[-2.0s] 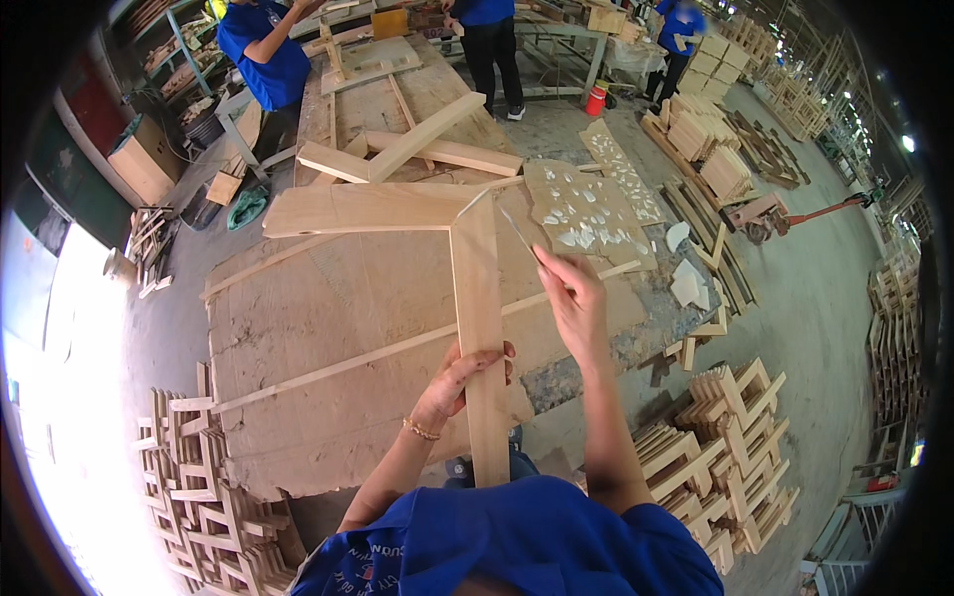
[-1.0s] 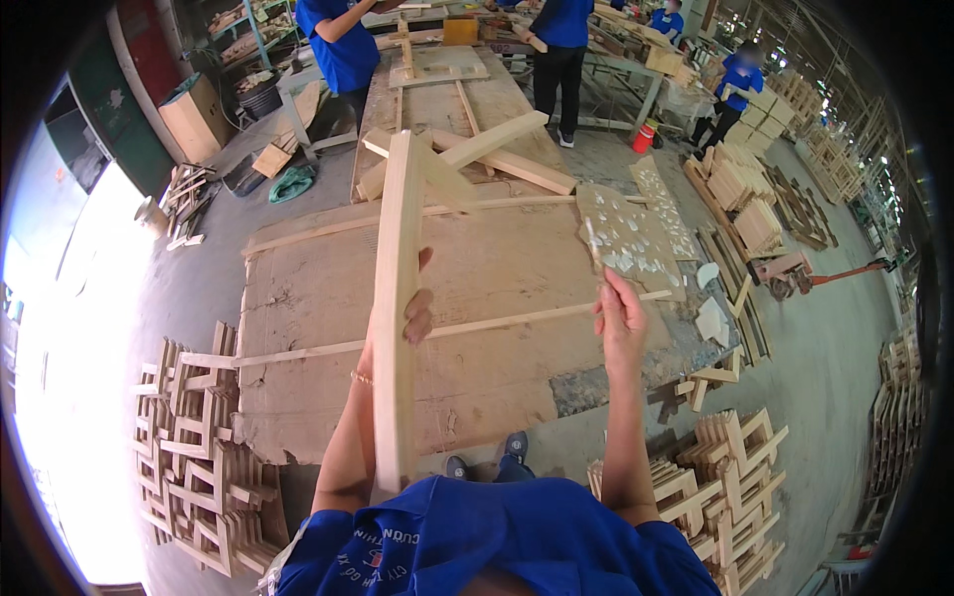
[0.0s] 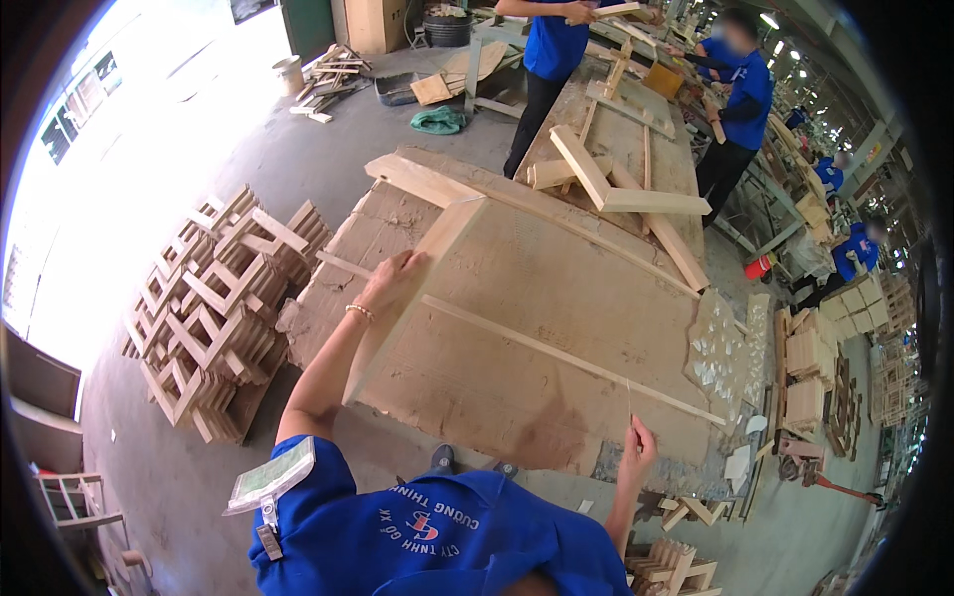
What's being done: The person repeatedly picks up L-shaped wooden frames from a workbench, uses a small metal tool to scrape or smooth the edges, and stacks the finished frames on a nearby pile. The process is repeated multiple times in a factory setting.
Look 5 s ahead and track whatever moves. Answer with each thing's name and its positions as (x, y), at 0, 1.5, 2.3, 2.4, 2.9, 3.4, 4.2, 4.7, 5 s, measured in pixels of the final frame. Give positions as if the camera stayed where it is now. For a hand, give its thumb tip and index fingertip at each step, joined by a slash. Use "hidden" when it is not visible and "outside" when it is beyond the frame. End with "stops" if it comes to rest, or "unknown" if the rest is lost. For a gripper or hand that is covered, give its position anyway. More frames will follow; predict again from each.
small metal scraping tool: (630, 413) hidden (655, 325) (642, 344) (659, 264) (653, 289) (667, 260) (649, 351) (628, 514)
L-shaped wooden frame: (423, 261) (435, 227) (435, 227) (435, 227) (435, 227) (435, 227) (435, 227) (435, 227) hidden
L-shaped wooden frame: hidden (651, 197) (629, 228) (616, 231) (609, 291) (631, 316) (554, 275) (583, 292) (692, 375)
left hand: (426, 254)/(419, 256) (439, 245)/(508, 247) (610, 271)/(601, 263) (626, 275)/(617, 268) (604, 358)/(594, 341) (619, 371)/(612, 349) (514, 318)/(571, 318) (527, 334)/(580, 347) (634, 387)/(662, 407)
right hand: (631, 429)/(636, 417) (689, 246)/(697, 264) (633, 328)/(628, 327) (623, 345)/(619, 339) (661, 294)/(664, 273) (663, 323)/(666, 303) (669, 296)/(680, 276) (639, 390)/(656, 374) (618, 517)/(616, 510)

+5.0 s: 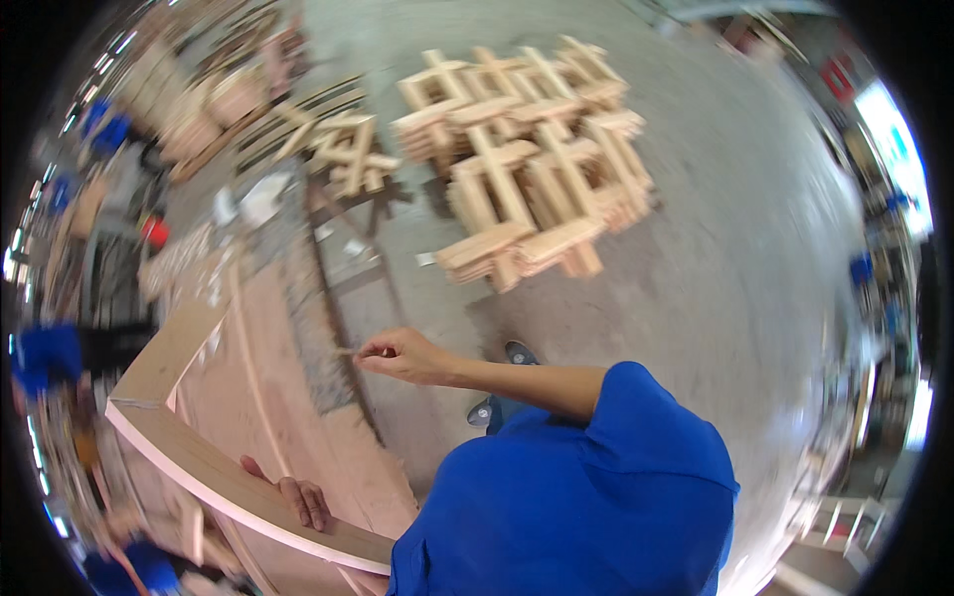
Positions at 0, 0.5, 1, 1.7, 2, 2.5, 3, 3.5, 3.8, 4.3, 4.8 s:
small metal scraping tool: (355, 352) (607, 279) (704, 272) (673, 146) (732, 142) (685, 97) (684, 136) (661, 147) (644, 155) (635, 165) hidden
L-shaped wooden frame: (201, 465) (522, 259) (648, 253) (607, 188) (567, 138) (629, 120) (679, 114) (653, 139) (635, 145) (629, 157) (630, 146)
left hand: (253, 508)/(242, 454) (503, 328)/(487, 314) (628, 307)/(601, 283) (576, 235)/(564, 219) (526, 169)/(526, 142) (585, 114)/(609, 100) (650, 113)/(663, 89) (564, 232)/(534, 216) (589, 323)/(557, 323) (587, 294)/(558, 306) (603, 315)/(572, 325)
right hand: (362, 368)/(362, 363) (602, 278)/(594, 287) (697, 272)/(694, 267) (688, 138)/(669, 141) (711, 145)/(703, 150) (677, 109)/(670, 109) (676, 140)/(668, 140) (653, 154)/(651, 157) (636, 160)/(633, 163) (627, 168)/(627, 172) (628, 166)/(632, 166)

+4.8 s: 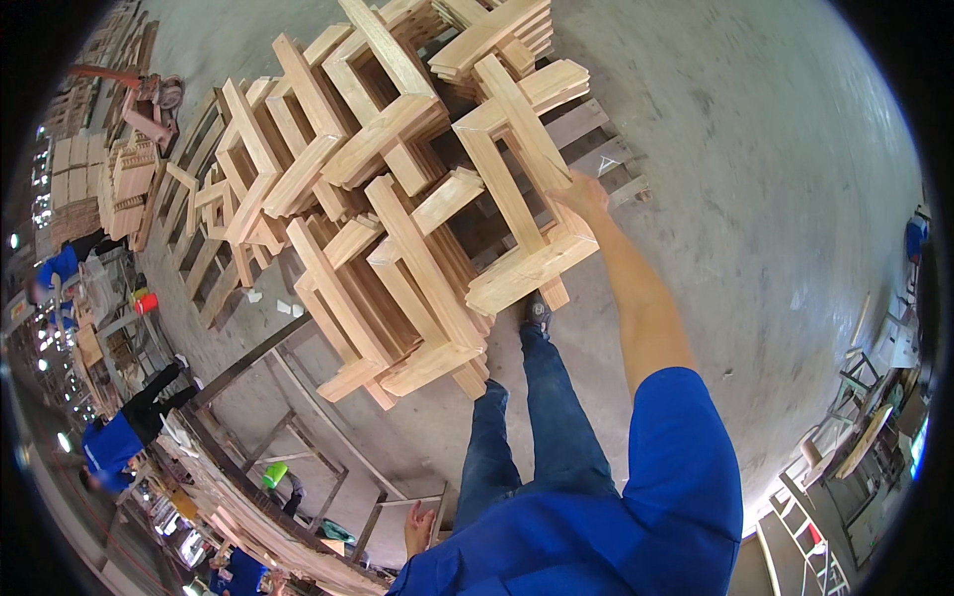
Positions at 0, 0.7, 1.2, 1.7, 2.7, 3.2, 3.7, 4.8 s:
small metal scraping tool: hidden hidden (564, 400) (443, 408) (237, 510) (211, 512) hidden (261, 583)
L-shaped wooden frame: hidden hidden hidden hidden (237, 579) (236, 556) (259, 574) outside
left hand: (433, 508)/(417, 496) (447, 508)/(435, 496) (471, 526)/(465, 517) (427, 532)/(426, 522) (313, 591)/(310, 583) (327, 585)/(325, 582) (296, 570)/(296, 566) (278, 573)/(279, 564)
right hand: (546, 194)/(565, 174) (608, 274)/(612, 279) (558, 408)/(563, 406) (436, 417)/(452, 413) (232, 509)/(241, 510) (214, 515)/(212, 505) (242, 523)/(242, 503) (260, 578)/(258, 581)

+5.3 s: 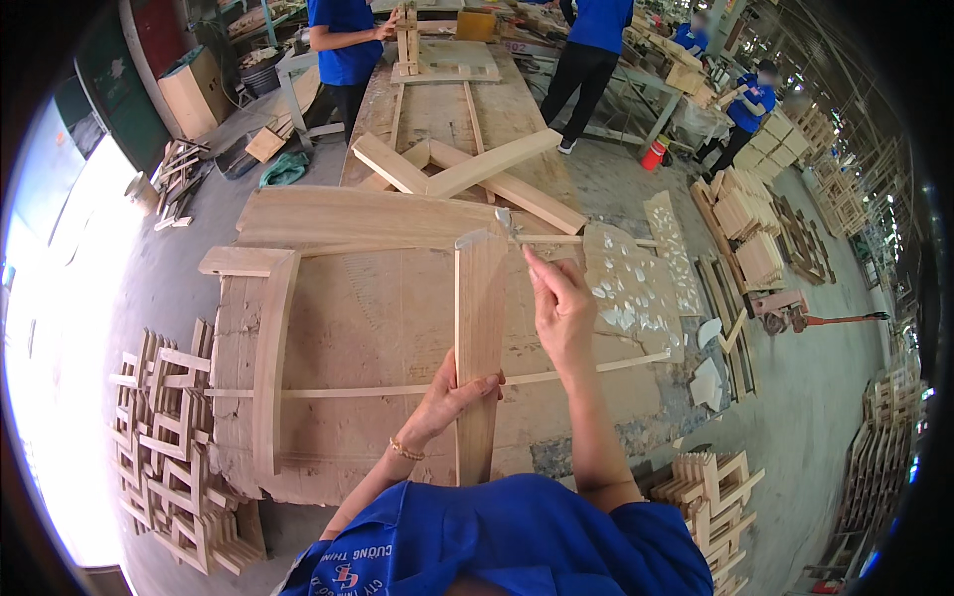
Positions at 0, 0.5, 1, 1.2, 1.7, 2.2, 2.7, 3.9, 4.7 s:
small metal scraping tool: (517, 238) (559, 275) (443, 215) (416, 212) (461, 274) (522, 336) (548, 522) outside outside
L-shaped wooden frame: (480, 305) (392, 257) (352, 289) (359, 293) (454, 309) (526, 397) (589, 453) outside outside
left hand: (494, 378)/(486, 352) (401, 299)/(408, 286) (365, 345)/(410, 325) (371, 350)/(417, 335) (387, 371)/(414, 337) (417, 383)/(453, 359) (539, 429)/(585, 421) outside outside
right hand: (536, 274)/(530, 251) (568, 307)/(565, 285) (475, 242)/(466, 221) (450, 244)/(438, 222) (485, 312)/(479, 291) (526, 374)/(530, 361) (543, 527)/(536, 515) outside outside

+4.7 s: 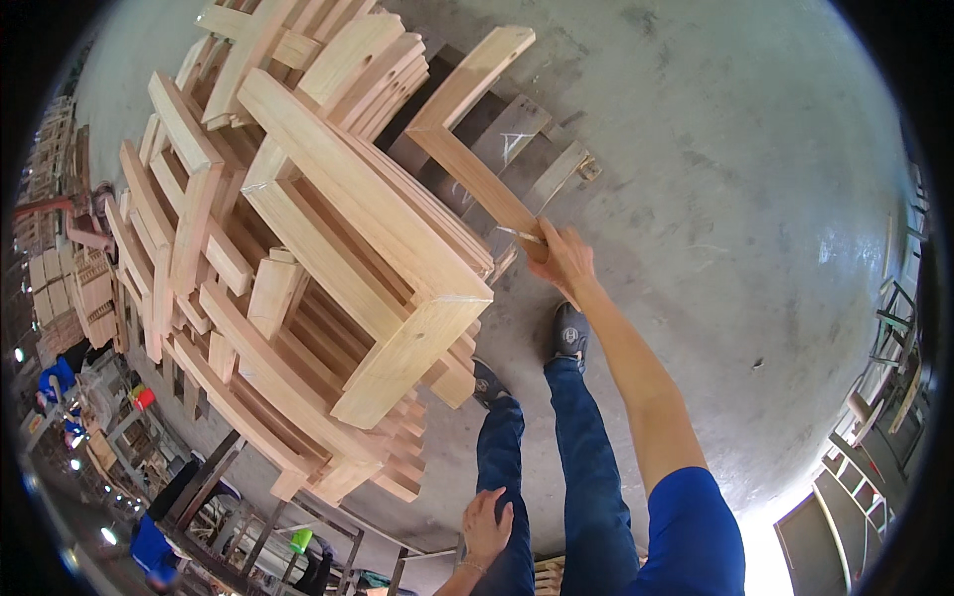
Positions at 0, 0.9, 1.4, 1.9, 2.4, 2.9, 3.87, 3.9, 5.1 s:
small metal scraping tool: (523, 235) (542, 241) (580, 311) (617, 392) (597, 413) (631, 368) (613, 389) (612, 393) (552, 406)
L-shaped wooden frame: (480, 182) (473, 172) (362, 97) stops
left hand: (511, 504)/(502, 489) (516, 501)/(510, 487) (510, 495)/(502, 479) (502, 498)/(493, 481) (498, 503)/(490, 489) (476, 474)/(493, 474) (446, 480)/(467, 487) (444, 480)/(463, 485) (441, 489)/(452, 485)
right hand: (534, 255)/(539, 217) (541, 259)/(553, 226) (597, 318)/(604, 332) (598, 390)/(595, 388) (574, 411)/(573, 406) (604, 349)/(593, 342) (585, 390)/(582, 389) (584, 392)/(580, 391) (536, 402)/(527, 409)

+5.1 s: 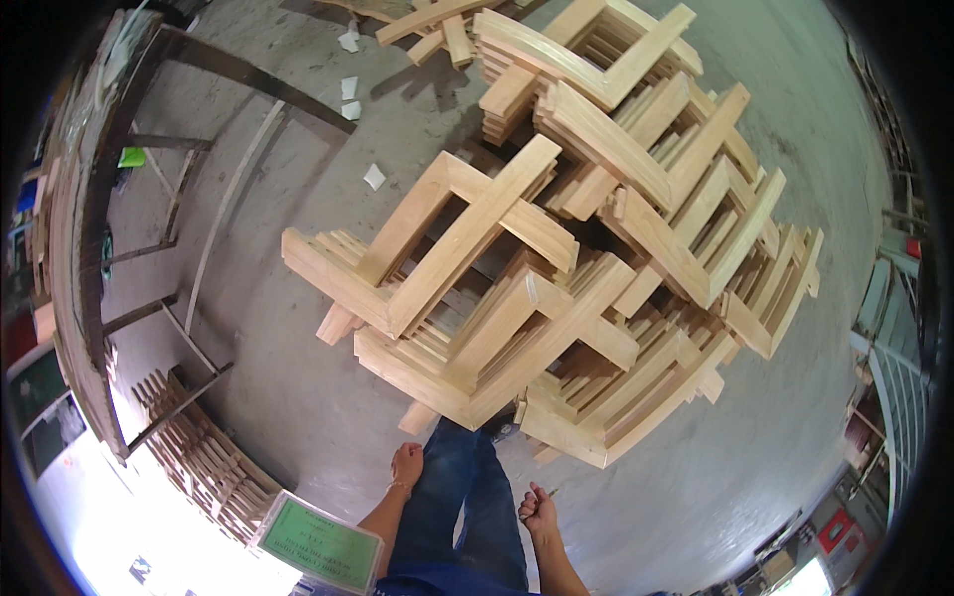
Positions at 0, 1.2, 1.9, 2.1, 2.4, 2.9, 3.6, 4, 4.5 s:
small metal scraping tool: (549, 496) (517, 492) (491, 493) (490, 495) (497, 494) (507, 492) hidden hidden hidden
left hand: (420, 443)/(418, 442) (386, 457)/(382, 453) (363, 443)/(362, 437) (365, 431)/(362, 423) (336, 534)/(377, 484) outside/(547, 580) outside outside/(263, 565) (182, 555)/(176, 535)
right hand: (540, 485)/(531, 481) (509, 481)/(495, 482) (476, 486)/(469, 483) (476, 490)/(469, 484) (479, 489)/(473, 484) (492, 490)/(482, 483) (511, 479)/(505, 475) (474, 464)/(469, 470) (292, 427)/(299, 428)

